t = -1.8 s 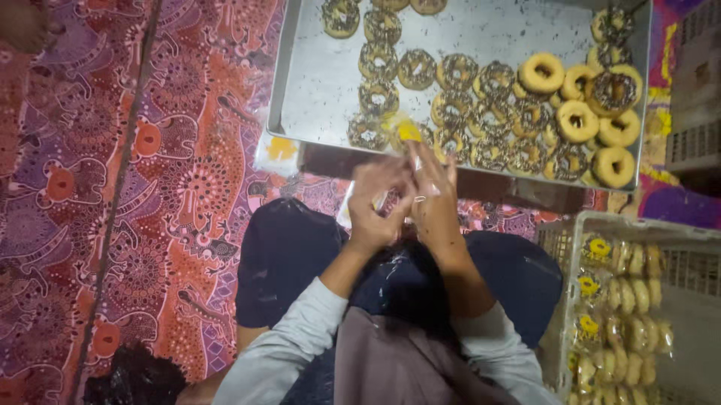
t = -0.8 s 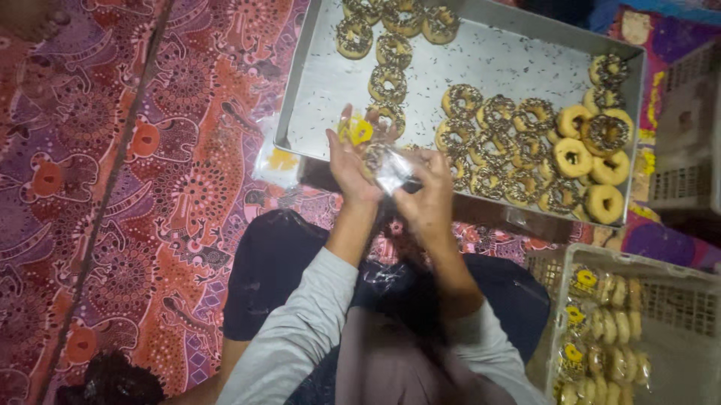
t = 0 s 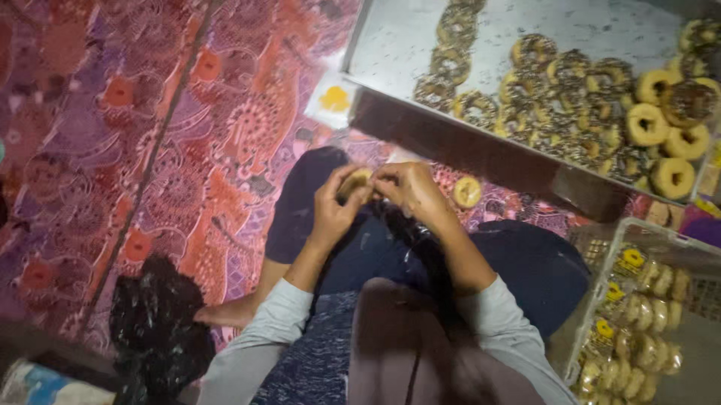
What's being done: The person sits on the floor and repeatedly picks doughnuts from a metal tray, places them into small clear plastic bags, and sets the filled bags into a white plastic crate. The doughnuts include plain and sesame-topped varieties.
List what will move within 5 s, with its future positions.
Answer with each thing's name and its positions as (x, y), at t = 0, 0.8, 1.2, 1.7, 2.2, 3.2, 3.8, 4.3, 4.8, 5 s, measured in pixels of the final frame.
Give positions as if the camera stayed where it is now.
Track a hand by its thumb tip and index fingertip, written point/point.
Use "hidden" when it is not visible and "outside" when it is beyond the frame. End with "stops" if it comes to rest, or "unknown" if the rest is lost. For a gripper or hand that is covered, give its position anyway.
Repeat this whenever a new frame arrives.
clear plastic bag with yellow logo: (360, 186) (412, 164) (360, 194) (372, 194) (371, 207) (466, 185) (469, 202) (474, 208) (502, 203) (479, 219)
chocolate-sprinkled doughnut: (357, 186) (412, 165) (361, 199) (369, 203) (376, 206) (469, 184) (476, 200) (481, 208) (509, 204) (484, 221)
doughnut in clear wrapper: (467, 191) (467, 191) (467, 191) (467, 191) (467, 191) (467, 191) (478, 182) (482, 187) (506, 194) (481, 214)
left hand: (364, 190)/(359, 170) (404, 166)/(398, 154) (349, 167)/(357, 166) (363, 191)/(365, 183) (357, 189)/(346, 174) (450, 179)/(446, 182) (479, 194)/(480, 171) (483, 200)/(482, 176) (468, 172)/(489, 178) (476, 171)/(501, 182)
right hand: (373, 188)/(372, 185) (409, 170)/(413, 164) (385, 189)/(393, 172) (374, 195)/(367, 170) (371, 202)/(369, 181) (477, 181)/(473, 180) (514, 176)/(515, 168) (510, 189)/(511, 180) (503, 226)/(525, 192) (520, 235)/(538, 203)

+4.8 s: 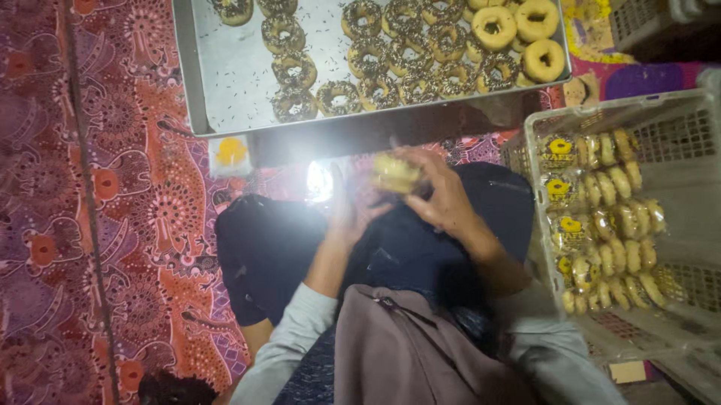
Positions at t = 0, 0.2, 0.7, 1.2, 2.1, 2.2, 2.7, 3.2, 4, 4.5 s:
clear plastic bag with yellow logo: (393, 178) (385, 201) (391, 187) (382, 186) (601, 307) (595, 302) hidden hidden hidden hidden
chocolate-sprinkled doughnut: (393, 178) (385, 204) (391, 188) (382, 187) (601, 307) (595, 302) hidden hidden hidden hidden
doughnut in clear wrapper: (394, 168) (386, 195) (393, 181) (388, 183) (598, 277) (587, 254) hidden hidden hidden hidden
stack of clear plastic bags with yellow logos: (230, 154) (230, 154) (230, 154) (230, 154) (230, 154) (230, 154) (230, 154) (232, 136) (248, 209) (293, 242)
left hand: (353, 166)/(378, 159) (358, 161)/(386, 158) (368, 176)/(370, 156) (394, 188)/(381, 162) (412, 215)/(406, 205) (395, 208)/(387, 196) (322, 139)/(311, 140) (238, 143)/(225, 147) (213, 220)/(196, 216) (272, 233)/(269, 231)
right hand: (403, 198)/(400, 161) (418, 200)/(411, 166) (402, 181)/(415, 154) (429, 184)/(450, 155) (607, 264)/(607, 258) (596, 251)/(596, 249) (569, 228)/(588, 222) (418, 202)/(428, 177) (275, 203)/(278, 195) (308, 240)/(309, 233)

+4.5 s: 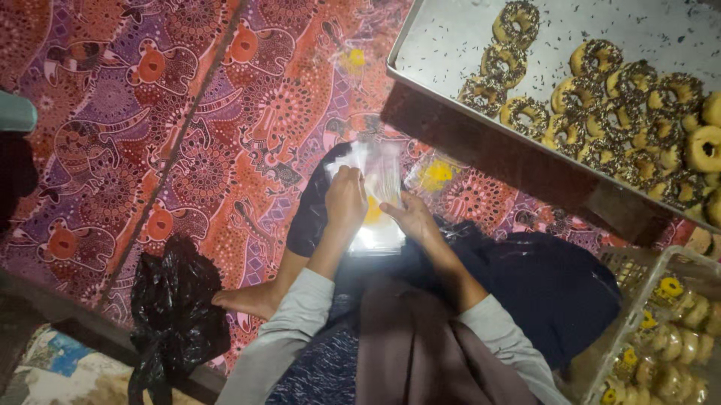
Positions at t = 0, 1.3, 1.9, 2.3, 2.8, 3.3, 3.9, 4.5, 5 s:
stack of clear plastic bags with yellow logos: (375, 201) (359, 194) (371, 194) (345, 184) (370, 199) (371, 206) stops
clear plastic bag with yellow logo: hidden hidden hidden (389, 128) (375, 114) stops
left hand: (361, 181)/(359, 178) (379, 202)/(366, 179) (356, 190)/(362, 187) (322, 180)/(324, 173) (360, 186)/(354, 171) (363, 192)/(359, 179) (368, 199)/(363, 191) (344, 188)/(342, 178) (364, 199)/(359, 190)
right hand: (383, 207)/(384, 200) (386, 195)/(375, 191) (393, 187)/(387, 190) (419, 116)/(410, 120) (378, 200)/(379, 197) (376, 202)/(377, 197) (381, 200)/(376, 195) (393, 199)/(392, 192) (384, 207)/(388, 202)

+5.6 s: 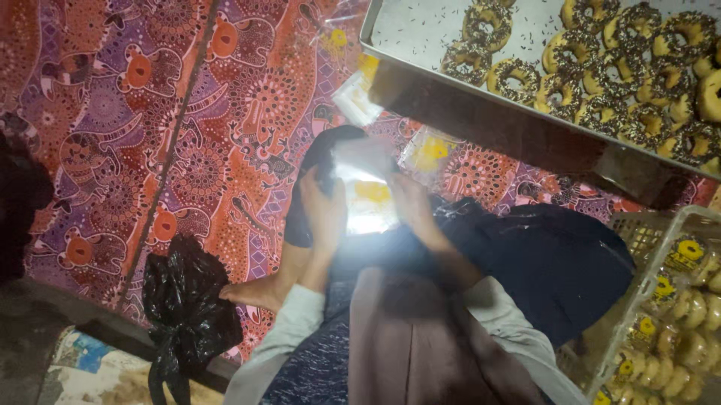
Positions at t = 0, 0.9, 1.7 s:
stack of clear plastic bags with yellow logos: (367, 189) (356, 184) (368, 207)
clear plastic bag with yellow logo: hidden (403, 178) (234, 186)
left hand: (340, 182)/(328, 171) (336, 194)/(331, 175) (354, 186)/(353, 184)
right hand: (389, 185)/(388, 179) (417, 161)/(405, 162) (377, 194)/(381, 195)

